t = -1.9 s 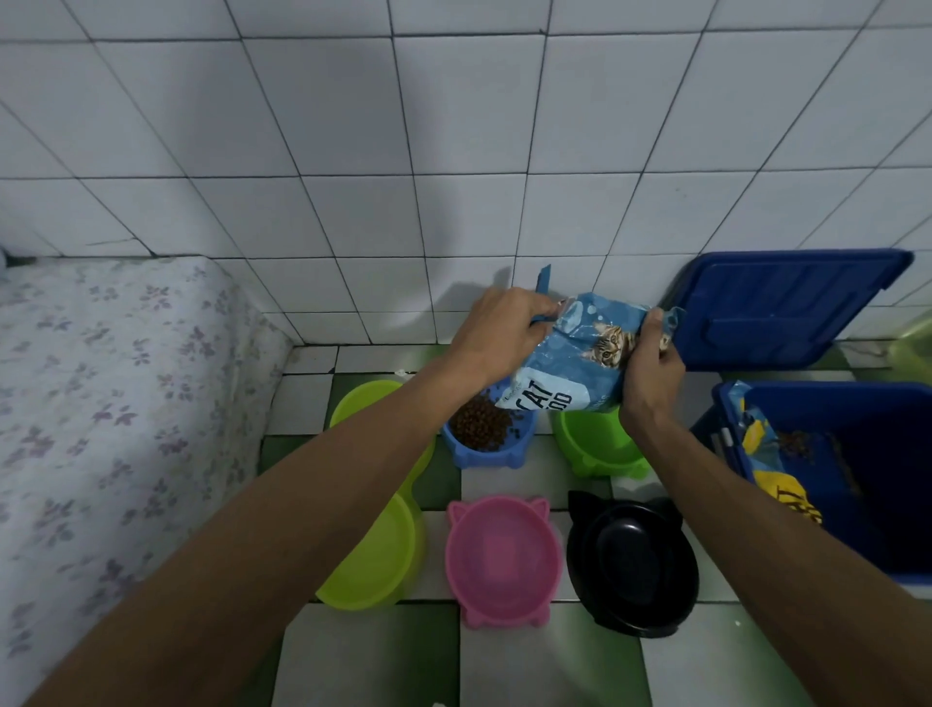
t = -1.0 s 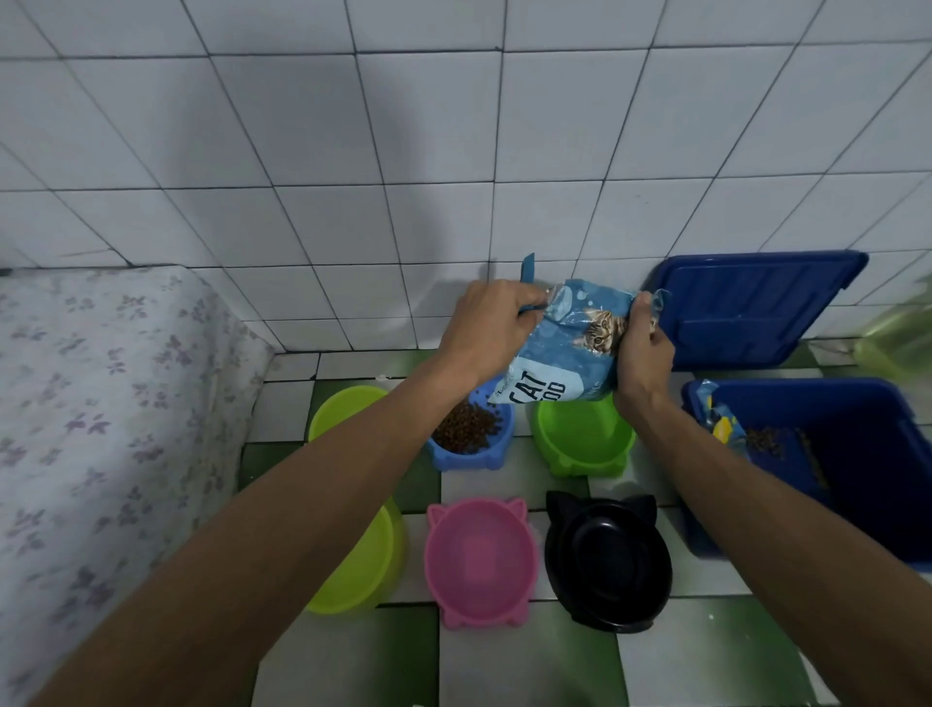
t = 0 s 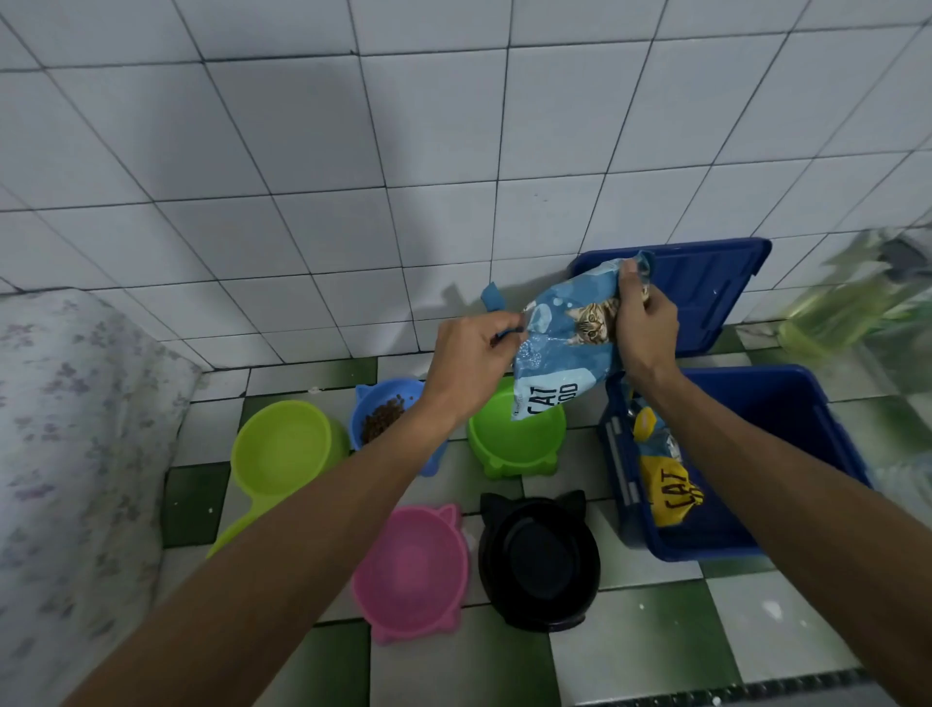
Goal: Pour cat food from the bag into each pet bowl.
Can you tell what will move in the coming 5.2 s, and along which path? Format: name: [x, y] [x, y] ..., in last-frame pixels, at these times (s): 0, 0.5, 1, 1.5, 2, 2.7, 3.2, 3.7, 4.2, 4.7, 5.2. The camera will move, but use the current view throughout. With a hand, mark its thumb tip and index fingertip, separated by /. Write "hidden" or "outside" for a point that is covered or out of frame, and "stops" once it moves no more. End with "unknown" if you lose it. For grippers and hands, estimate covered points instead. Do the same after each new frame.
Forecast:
blue cat food bag: [569, 338] [574, 341] [576, 340] [578, 340] [575, 340] [589, 328] [599, 316] [515, 364] [463, 497] [452, 518] [443, 518]
left hand: [519, 331]/[532, 330] [519, 349]/[526, 353] [527, 353]/[528, 353] [529, 350]/[528, 351] [530, 351]/[528, 355] [551, 313]/[559, 314] [574, 278]/[582, 265] [476, 333]/[486, 313] [401, 494]/[421, 475] [388, 540]/[394, 549] [385, 540]/[397, 535]
right hand: [628, 259]/[607, 302] [627, 261]/[610, 301] [623, 261]/[615, 303] [628, 262]/[618, 301] [627, 264]/[615, 306] [654, 258]/[627, 294] [660, 252]/[632, 278] [570, 282]/[544, 311] [530, 396]/[505, 428] [516, 420]/[503, 452] [501, 417]/[495, 463]

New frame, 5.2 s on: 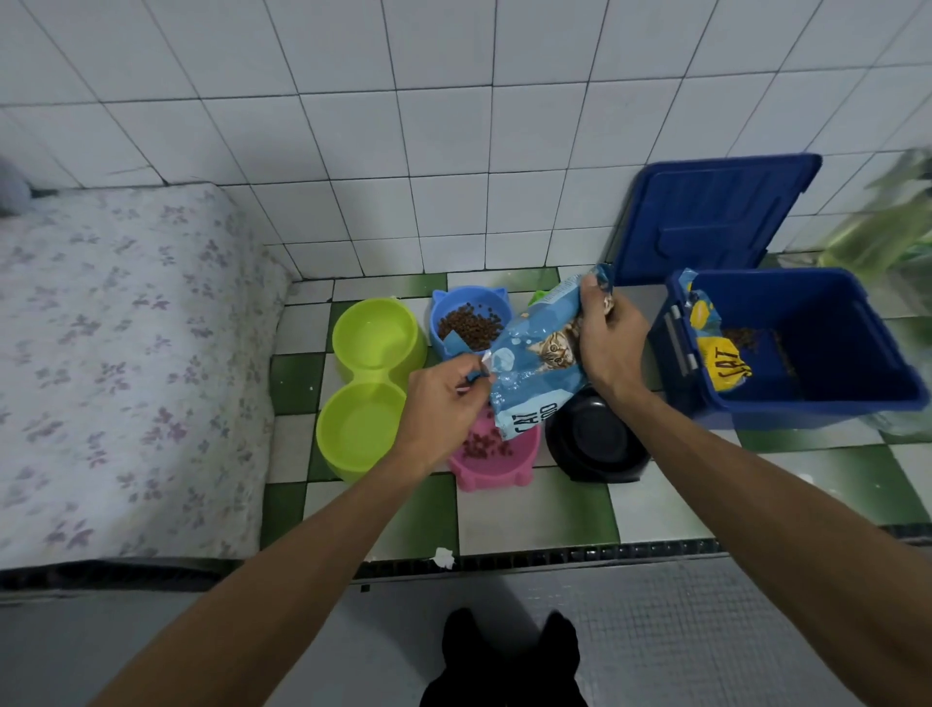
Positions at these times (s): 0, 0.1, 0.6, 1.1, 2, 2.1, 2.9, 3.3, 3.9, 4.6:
blue cat food bag: [537, 360] [537, 357] [540, 355] [538, 351] [556, 353] [559, 348] [621, 310] [653, 314] [693, 419] [701, 435]
left hand: [489, 376]/[498, 373] [489, 374]/[494, 378] [490, 368]/[494, 377] [492, 361]/[496, 370] [519, 341]/[526, 331] [522, 331]/[530, 326] [592, 298]/[596, 291] [622, 286]/[638, 272] [652, 373]/[667, 374] [643, 393]/[650, 392]
right hand: [589, 277]/[582, 316] [587, 276]/[581, 315] [593, 270]/[579, 308] [595, 268]/[578, 307] [617, 279]/[591, 307] [621, 278]/[594, 306] [650, 231]/[622, 262] [729, 247]/[689, 279] [843, 420]/[783, 421] [852, 451]/[806, 446]

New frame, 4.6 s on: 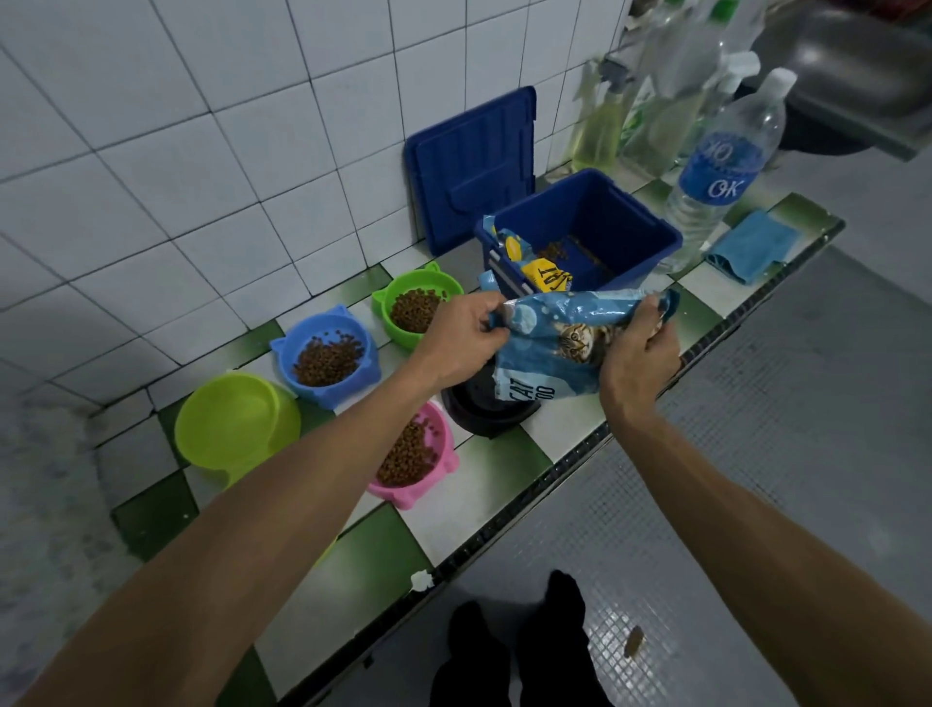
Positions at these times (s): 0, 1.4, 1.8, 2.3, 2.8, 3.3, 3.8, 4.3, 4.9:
blue cat food bag: [561, 344] [555, 337] [553, 345] [575, 341] [600, 367] [556, 365] [511, 355] [478, 331] [556, 225]
left hand: [503, 335]/[508, 332] [498, 330]/[510, 321] [498, 338]/[509, 328] [525, 312]/[536, 309] [606, 315]/[628, 290] [568, 347]/[535, 240] [494, 344]/[485, 331] [449, 301]/[450, 315] [530, 161]/[537, 153]
right hand: [656, 299]/[629, 312] [651, 295]/[623, 306] [648, 299]/[623, 308] [677, 313]/[643, 324] [671, 384]/[635, 365] [589, 380]/[549, 349] [548, 370]/[501, 343] [519, 341]/[537, 323] [575, 212]/[581, 191]

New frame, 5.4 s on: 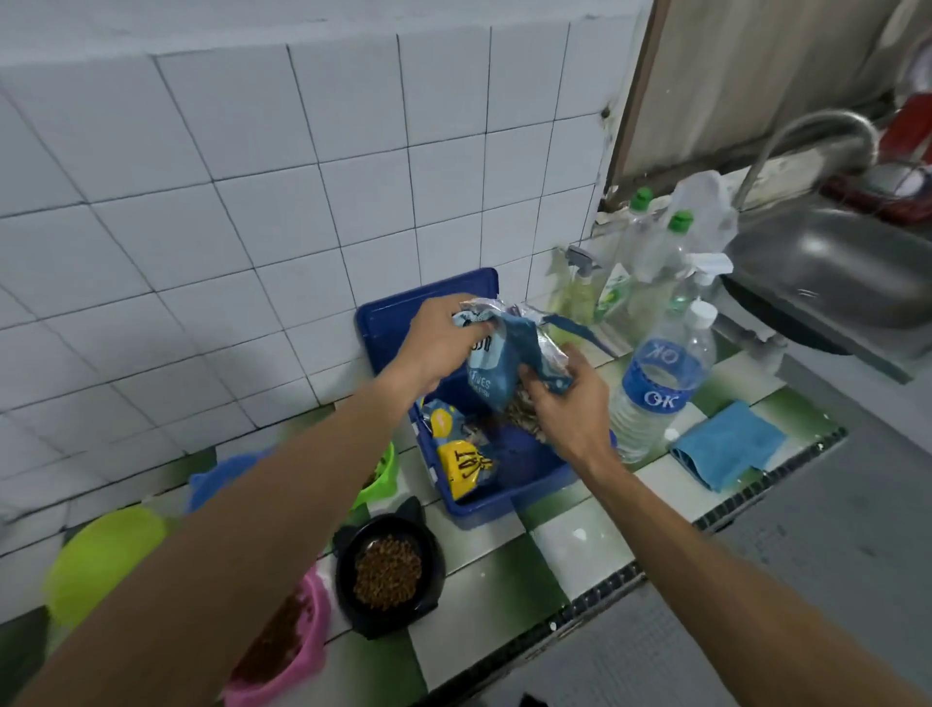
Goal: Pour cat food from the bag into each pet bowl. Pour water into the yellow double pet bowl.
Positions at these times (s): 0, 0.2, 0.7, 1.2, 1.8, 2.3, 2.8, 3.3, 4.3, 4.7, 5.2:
blue cat food bag: [510, 360] [507, 375] [495, 417] [507, 428] [503, 420] [506, 429] [506, 429] [506, 429] hidden hidden hidden
blue plastic box lid: [415, 313] [415, 313] [415, 313] [415, 313] [415, 313] [443, 319] [437, 320] [452, 324] [506, 421] stops
blue plastic storage box: [492, 452] [492, 452] [492, 452] [492, 452] [492, 452] [492, 452] [492, 452] [492, 452] [520, 488] [525, 488] [529, 487]
left hand: [494, 328]/[498, 316] [492, 349]/[501, 335] [485, 389]/[502, 379] [505, 398]/[490, 392] [492, 420]/[487, 412] [385, 326]/[382, 328] [358, 314]/[367, 323] [367, 335]/[361, 331] [436, 458]/[436, 449] [444, 448]/[445, 465] [434, 455]/[438, 461]
right hand: [524, 367]/[535, 349] [516, 400]/[517, 372] [500, 454]/[501, 386] [528, 417]/[516, 421] [507, 455]/[504, 456] [490, 320]/[494, 329] [477, 269]/[488, 272] [517, 292]/[517, 292] [571, 413]/[577, 413] [558, 415]/[586, 397] [557, 411]/[584, 393]

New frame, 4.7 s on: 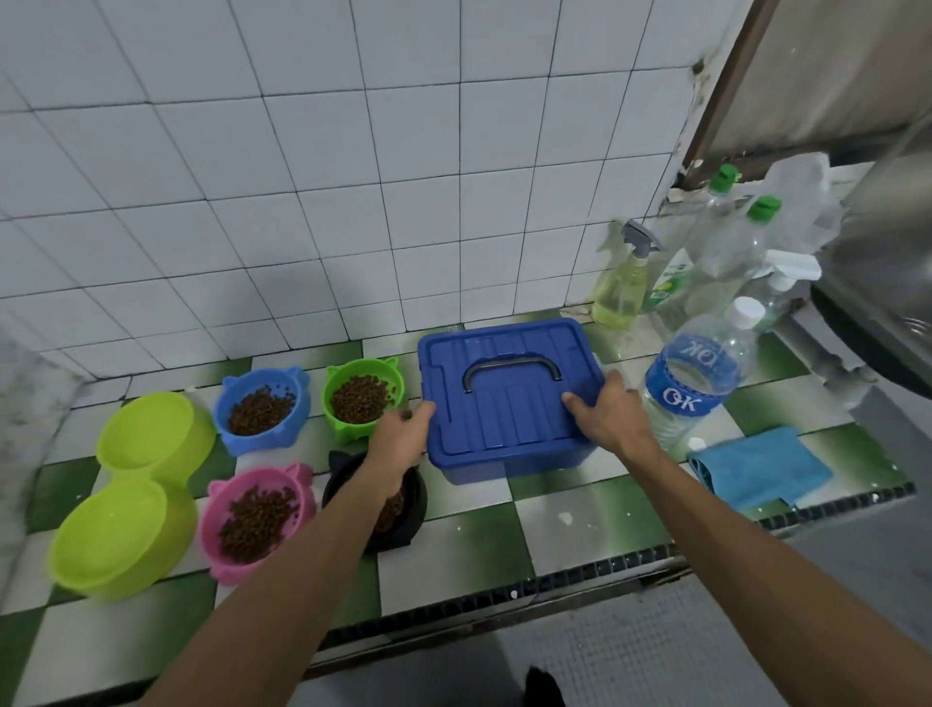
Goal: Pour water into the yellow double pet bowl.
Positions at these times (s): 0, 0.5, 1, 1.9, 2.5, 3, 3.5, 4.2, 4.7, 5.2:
blue plastic storage box: [515, 461] [518, 461] [514, 462] [505, 448] [526, 424] stops
clear water bottle with blue label: [693, 378] [693, 378] [693, 378] [693, 378] [693, 378] [695, 378] [693, 378] [594, 482] [280, 641] [174, 624]
white bottle cap: [746, 312] [746, 312] [746, 312] [746, 312] [746, 312] [742, 311] [733, 309] [610, 384] [173, 561] outside
left hand: [437, 401]/[439, 419] [430, 407]/[432, 413] [440, 392]/[422, 394] [434, 376]/[427, 399] [641, 359]/[628, 337] [760, 384]/[700, 304] [752, 381]/[704, 307] [641, 482]/[577, 384] [252, 663]/[206, 533] [12, 521]/[52, 471]
right hand: [565, 396]/[603, 386] [566, 392]/[603, 380] [568, 391]/[581, 389] [562, 373]/[574, 364] [657, 407]/[662, 425] [647, 418]/[698, 384] [646, 408]/[696, 385] [546, 530]/[611, 468] outside/[315, 595] [138, 703]/[230, 541]

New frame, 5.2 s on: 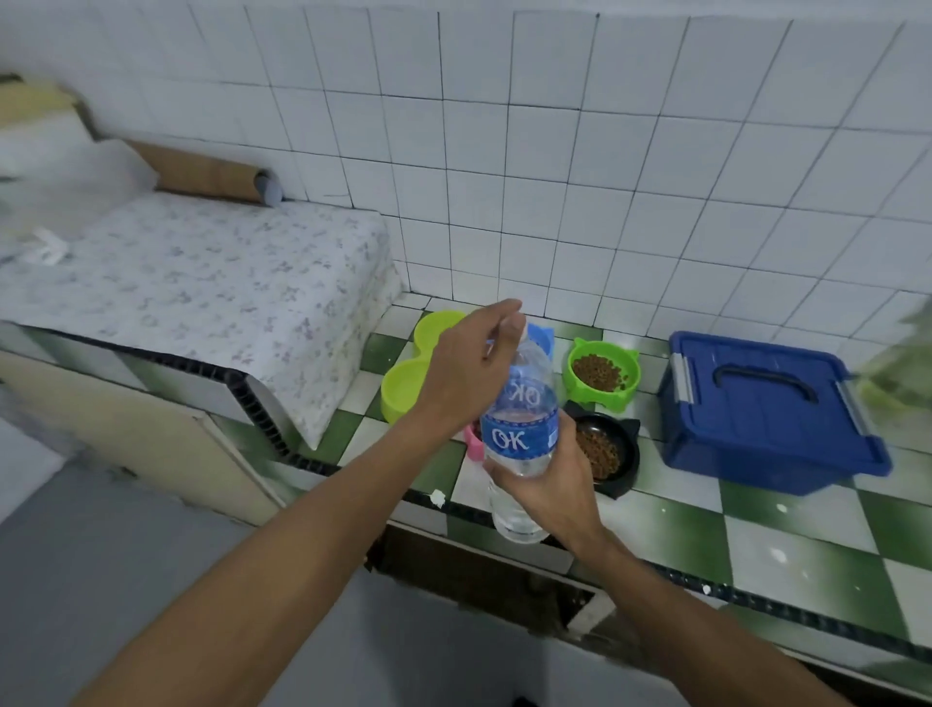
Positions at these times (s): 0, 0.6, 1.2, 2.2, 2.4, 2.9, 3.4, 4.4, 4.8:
clear water bottle with blue label: [520, 430] [494, 394] [457, 386] [458, 382] [451, 382] [450, 386] [454, 385] [469, 371] [474, 383]
white bottle cap: [514, 324] [485, 293] [454, 293] [459, 290] [444, 289] [433, 281] [421, 274] [380, 333] [387, 331]
left hand: [516, 314]/[516, 302] [505, 290]/[487, 288] [467, 296]/[478, 288] [477, 301]/[477, 293] [486, 294]/[445, 294] [463, 287]/[475, 273] [449, 268]/[449, 273] [397, 341]/[398, 332] [405, 341]/[403, 335]
right hand: [485, 466]/[545, 404] [463, 425]/[511, 374] [428, 414]/[478, 370] [429, 408]/[480, 365] [426, 410]/[476, 362] [422, 414]/[474, 365] [421, 407]/[473, 366] [447, 382]/[484, 353] [454, 386]/[484, 359]

